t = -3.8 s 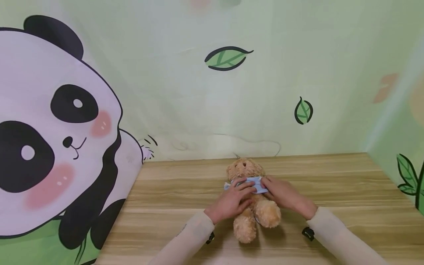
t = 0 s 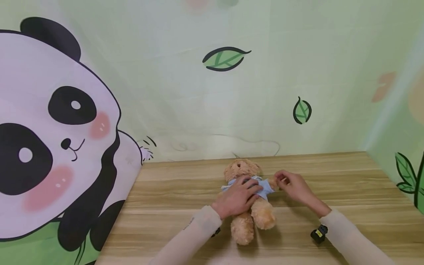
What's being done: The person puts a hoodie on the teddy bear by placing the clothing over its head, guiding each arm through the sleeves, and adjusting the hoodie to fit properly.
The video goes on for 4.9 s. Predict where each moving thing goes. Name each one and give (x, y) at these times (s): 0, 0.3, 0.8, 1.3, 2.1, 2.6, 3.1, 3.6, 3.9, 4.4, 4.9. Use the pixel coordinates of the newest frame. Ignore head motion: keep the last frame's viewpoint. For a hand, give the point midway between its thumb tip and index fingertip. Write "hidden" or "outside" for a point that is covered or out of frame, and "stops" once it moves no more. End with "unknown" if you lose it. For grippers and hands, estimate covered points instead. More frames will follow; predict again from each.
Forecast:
left hand: (255, 187) (258, 187) (257, 191) (245, 182) (223, 188) (230, 189) (229, 190) (236, 189) (233, 189) stops
right hand: (268, 176) (265, 180) (268, 178) (256, 183) (249, 184) (244, 184) (246, 184) (245, 186) (243, 190) stops

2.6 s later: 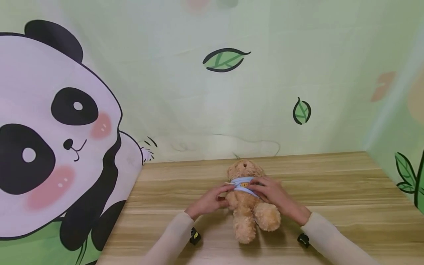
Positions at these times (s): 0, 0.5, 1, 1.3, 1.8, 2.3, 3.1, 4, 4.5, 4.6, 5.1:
left hand: (230, 190) (229, 190) (236, 190) (233, 189) (232, 190) (232, 189) (230, 189) (231, 190) (231, 187) (230, 188) (220, 181)
right hand: (244, 184) (246, 185) (245, 187) (243, 190) (243, 191) (244, 192) (243, 192) (245, 193) (246, 193) (245, 192) (243, 189)

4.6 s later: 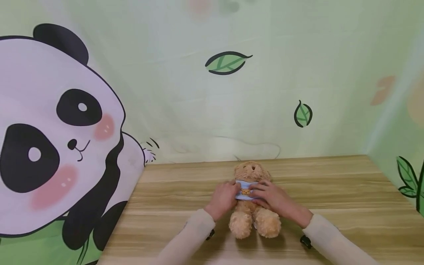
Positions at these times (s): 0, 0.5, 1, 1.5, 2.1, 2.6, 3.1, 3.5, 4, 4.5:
left hand: (231, 190) (221, 183) (223, 186) (225, 190) (224, 188) (223, 186) (226, 187) (224, 188) (228, 189) (226, 184)
right hand: (246, 194) (244, 191) (242, 190) (239, 190) (236, 189) (238, 190) (238, 190) (238, 190) (237, 188) (239, 191)

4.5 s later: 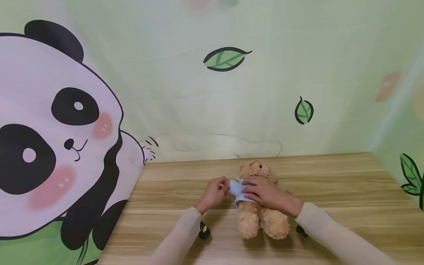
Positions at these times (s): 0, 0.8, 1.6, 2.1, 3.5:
light blue toy hoodie: (244, 191) (244, 191) (256, 191) (254, 190) (253, 188)
left hand: (226, 183) (224, 183) (227, 183) (221, 180) (239, 184)
right hand: (239, 190) (239, 189) (272, 182) (279, 184) (259, 190)

